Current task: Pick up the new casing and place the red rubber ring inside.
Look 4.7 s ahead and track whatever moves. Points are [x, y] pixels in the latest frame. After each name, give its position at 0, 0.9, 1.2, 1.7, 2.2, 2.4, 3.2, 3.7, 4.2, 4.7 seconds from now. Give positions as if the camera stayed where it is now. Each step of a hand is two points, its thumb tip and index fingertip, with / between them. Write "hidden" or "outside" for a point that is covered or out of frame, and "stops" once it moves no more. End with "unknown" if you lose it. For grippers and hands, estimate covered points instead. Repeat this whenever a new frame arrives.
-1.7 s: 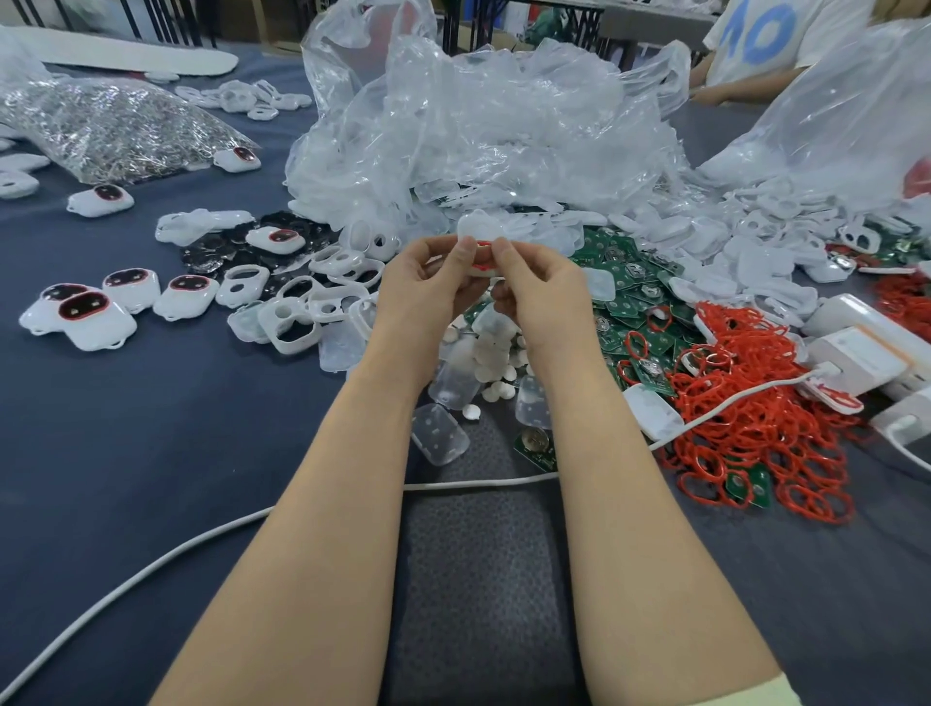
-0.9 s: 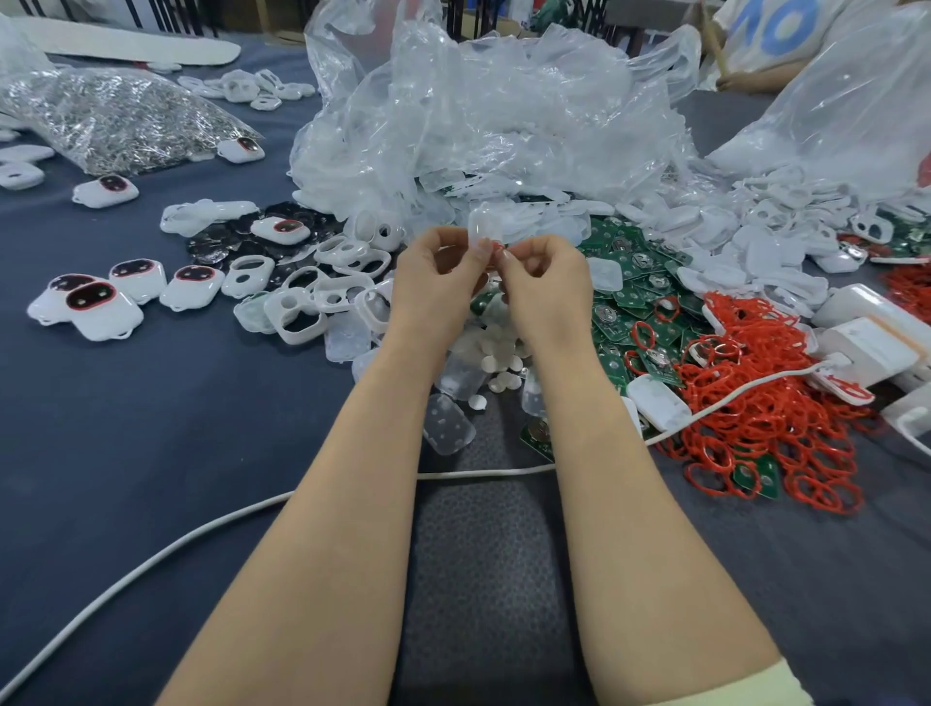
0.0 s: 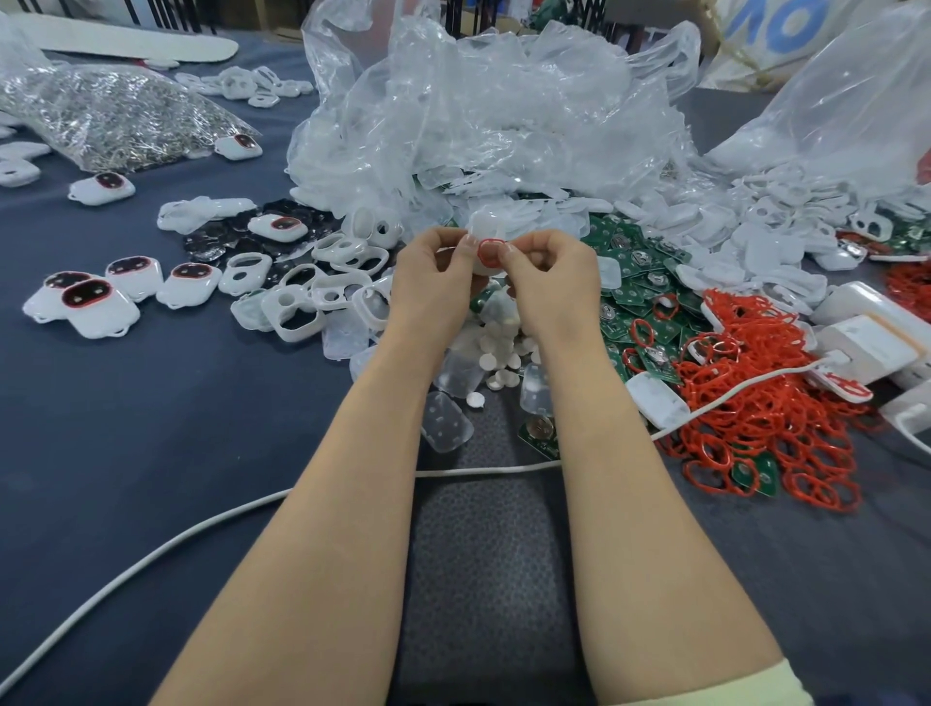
left hand: [465, 238]/[473, 238] [492, 248]/[481, 245] [483, 241]/[485, 246] [480, 242]/[481, 242] [487, 250]/[486, 246] [482, 246]/[480, 243] [475, 223]/[486, 226] [477, 241]/[473, 241] stops
right hand: [499, 243]/[502, 251] [504, 241]/[510, 250] [506, 247]/[509, 253] [508, 248]/[512, 253] [505, 249]/[509, 254] [498, 248]/[504, 253] [505, 240]/[491, 234] [498, 249]/[506, 247] stops

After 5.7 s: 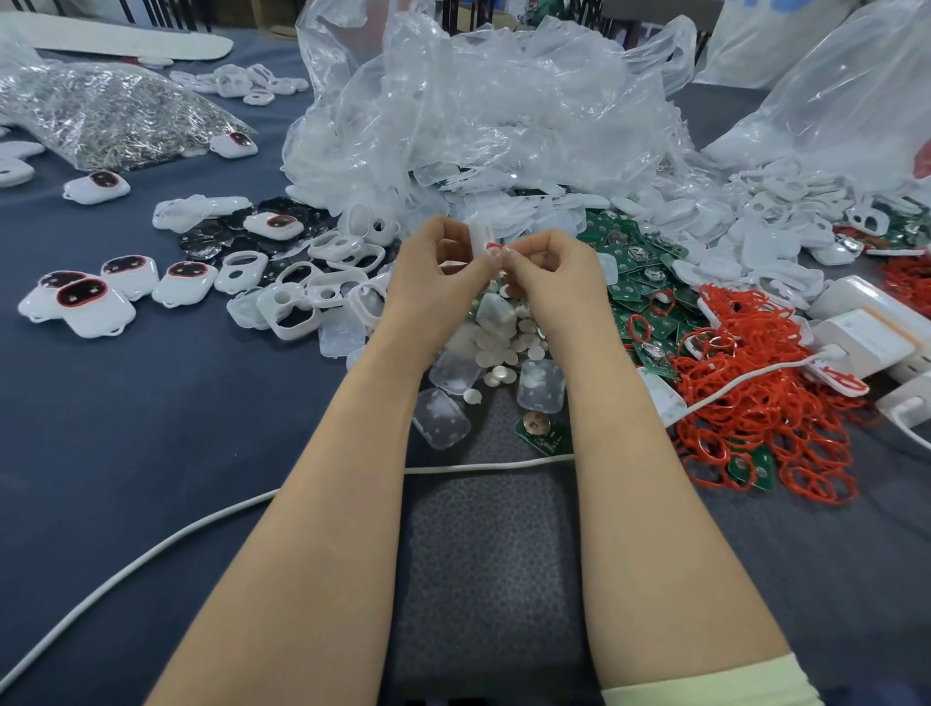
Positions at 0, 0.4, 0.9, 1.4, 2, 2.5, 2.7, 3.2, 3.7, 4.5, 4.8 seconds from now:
red rubber ring: [495, 249] [504, 233] [502, 240] [489, 243] stops
left hand: [500, 251]/[483, 248] [486, 228]/[484, 225] [480, 236]/[492, 229] [469, 232]/[481, 225] [471, 242]/[475, 245] [466, 236]/[472, 240] [465, 232]/[469, 236] [468, 231]/[477, 234] [469, 233]/[477, 237] [475, 229]/[488, 241] [472, 235]/[488, 245]
right hand: [492, 250]/[505, 258] [508, 233]/[498, 232] [506, 242]/[511, 232] [497, 247]/[508, 235] [486, 245]/[502, 250] [490, 240]/[496, 243] [490, 244]/[496, 251] [493, 246]/[499, 251] [489, 245]/[496, 255] [495, 240]/[512, 244] [495, 240]/[488, 237]

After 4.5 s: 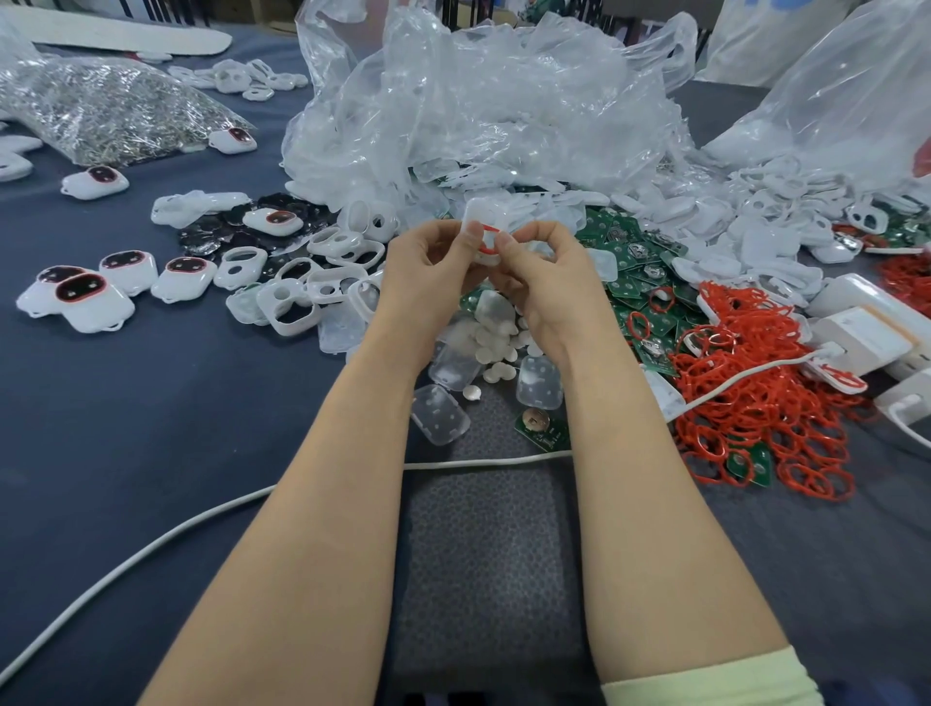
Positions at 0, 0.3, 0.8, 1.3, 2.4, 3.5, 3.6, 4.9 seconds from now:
left hand: [475, 226]/[489, 238] [472, 232]/[488, 242] [480, 236]/[487, 238] [478, 241]/[482, 246] [467, 233]/[482, 239] [482, 244]/[486, 232] [486, 247]/[497, 233] [465, 234]/[471, 240]
right hand: [496, 237]/[513, 241] [496, 237]/[489, 234] [495, 234]/[498, 231] [495, 237]/[496, 240] [507, 233]/[488, 232] [495, 231]/[494, 242] [498, 231]/[500, 245] [496, 239]/[488, 237]

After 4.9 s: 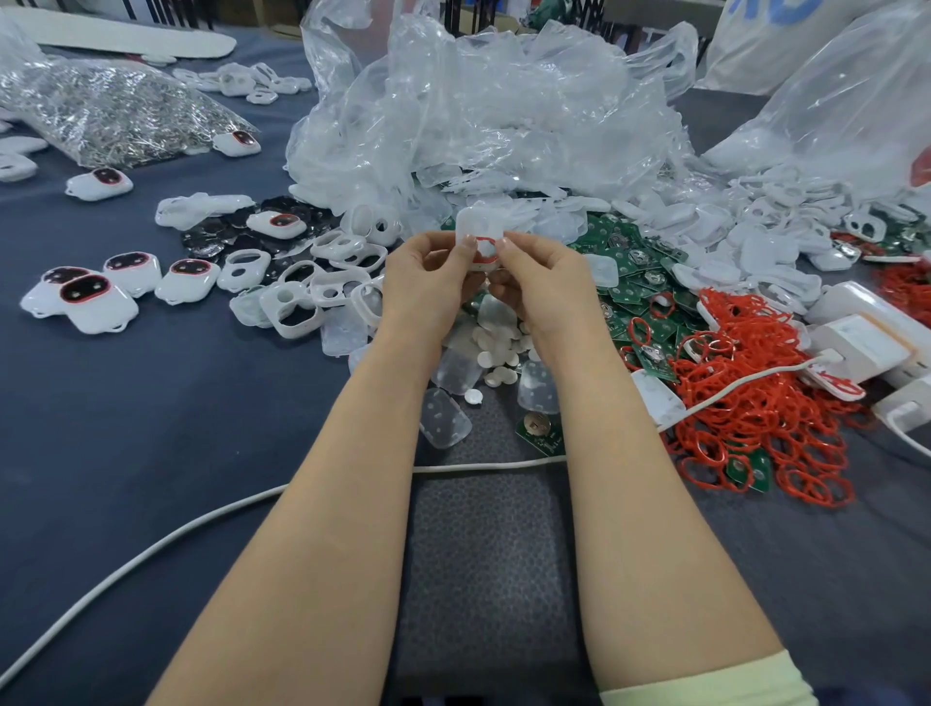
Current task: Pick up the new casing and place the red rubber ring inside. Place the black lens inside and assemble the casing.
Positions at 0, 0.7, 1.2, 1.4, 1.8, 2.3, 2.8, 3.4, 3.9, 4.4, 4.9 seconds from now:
white plastic casing: [482, 245] [475, 244] [449, 211] [365, 176] [147, 169] [173, 175] [219, 187] [477, 249] [470, 238] [482, 253] [459, 230]
red rubber ring: [484, 247] [481, 257] [459, 221] [375, 182] [172, 178] [194, 186] [237, 198] [479, 246] [469, 254] [463, 239] [456, 223]
left hand: [468, 239]/[473, 244] [475, 240]/[465, 252] [448, 212]/[451, 219] [364, 175]/[356, 183] [165, 171]/[167, 168] [203, 201]/[195, 181] [244, 196]/[237, 190] [461, 244]/[484, 249] [451, 250]/[464, 234] [464, 240]/[474, 213] [440, 239]/[444, 231]
right hand: [498, 244]/[491, 242] [494, 248]/[480, 251] [500, 235]/[492, 232] [445, 246]/[432, 235] [276, 266]/[277, 253] [292, 250]/[291, 245] [339, 199]/[317, 196] [514, 244]/[519, 233] [522, 250]/[523, 227] [487, 248]/[493, 236] [517, 234]/[516, 220]

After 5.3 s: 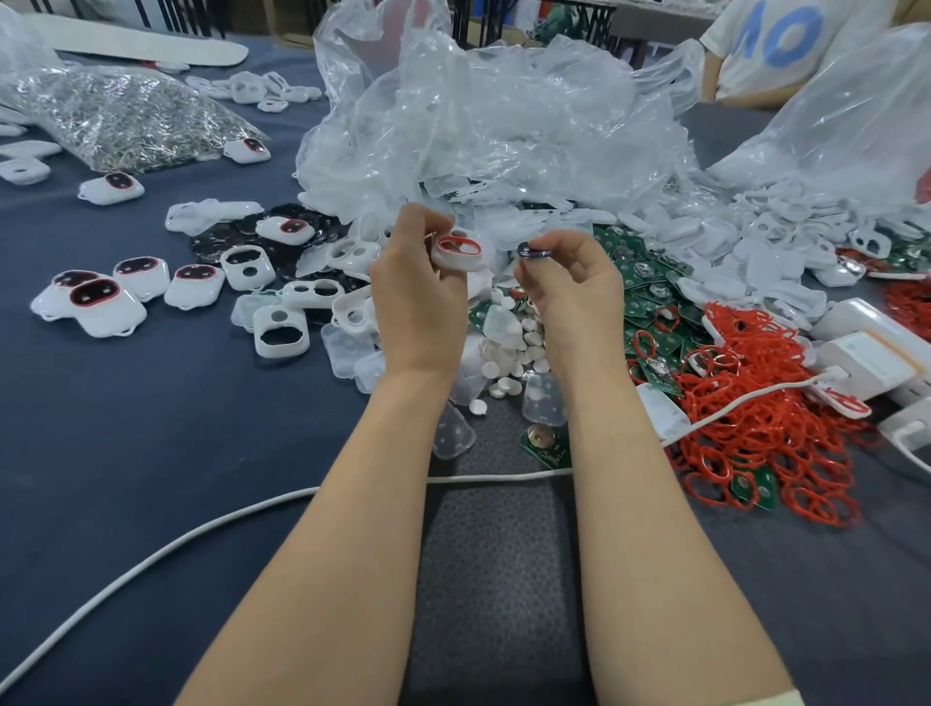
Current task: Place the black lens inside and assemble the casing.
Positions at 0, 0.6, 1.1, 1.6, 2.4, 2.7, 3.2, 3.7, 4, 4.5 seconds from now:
white plastic casing: [458, 250] [458, 241] [483, 243] [489, 247] [492, 261] [495, 264] stops
red rubber ring: [460, 245] [458, 232] [483, 237] hidden hidden hidden hidden hidden hidden hidden
black oval lens: [532, 252] [517, 245] [513, 246] [504, 248] [490, 250] [494, 255] stops
left hand: [436, 252]/[445, 224] [442, 243]/[449, 223] [476, 253]/[482, 252] [500, 253]/[508, 229] [483, 252]/[486, 246] [493, 254]/[491, 254] [489, 244]/[500, 254] [480, 245]/[490, 256] [493, 264]/[501, 258] [489, 264]/[498, 255]
right hand: [521, 267]/[531, 246] [516, 263]/[525, 230] [515, 251]/[511, 224] [506, 243]/[496, 220] [509, 252]/[505, 248] [511, 257]/[501, 254] [507, 250]/[503, 256] [503, 252]/[502, 256] [510, 255]/[508, 261] [509, 256]/[508, 260]

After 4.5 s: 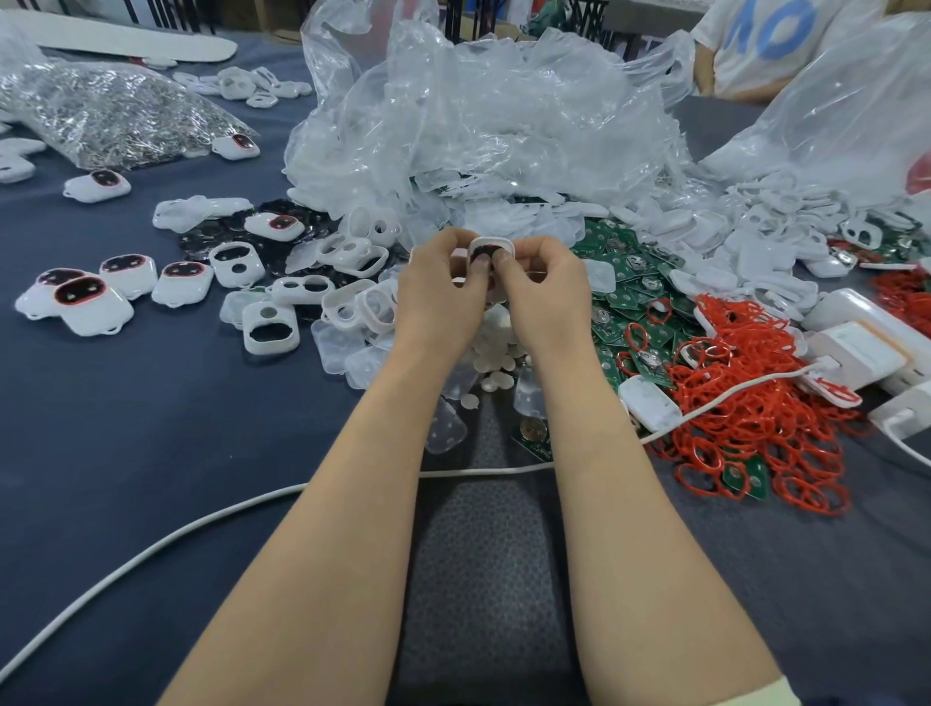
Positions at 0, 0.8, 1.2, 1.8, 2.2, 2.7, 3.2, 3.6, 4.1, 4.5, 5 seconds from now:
white plastic casing: [492, 258] [491, 251] [498, 238] [498, 225] [428, 230] [426, 244] [465, 253] [474, 254] [442, 240] [433, 237] [449, 249]
black oval lens: [489, 253] [495, 238] [498, 229] [498, 222] [422, 220] [420, 235] [465, 243] [471, 243] [436, 230] [429, 227] [445, 239]
translucent plastic insert: [494, 320] [494, 320] [494, 320] [494, 320] [494, 320] [529, 259] [519, 255] [522, 256] [533, 263] hidden hidden
small white round button: hidden hidden hidden hidden hidden hidden hidden hidden hidden [471, 349] [506, 260]
left hand: [479, 258]/[488, 249] [481, 258]/[485, 227] [481, 241]/[472, 225] [480, 220]/[479, 217] [411, 223]/[429, 232] [422, 238]/[422, 227] [453, 241]/[462, 235] [451, 252]/[463, 240] [438, 235]/[436, 234] [433, 239]/[424, 222] [450, 253]/[440, 239]
right hand: [500, 250]/[499, 253] [505, 256]/[502, 243] [514, 239]/[510, 233] [509, 225]/[503, 215] [507, 255]/[519, 245] [539, 260]/[534, 253] [535, 246]/[540, 238] [529, 245]/[533, 209] [548, 258]/[559, 242] [463, 348]/[484, 346] [506, 262]/[505, 253]

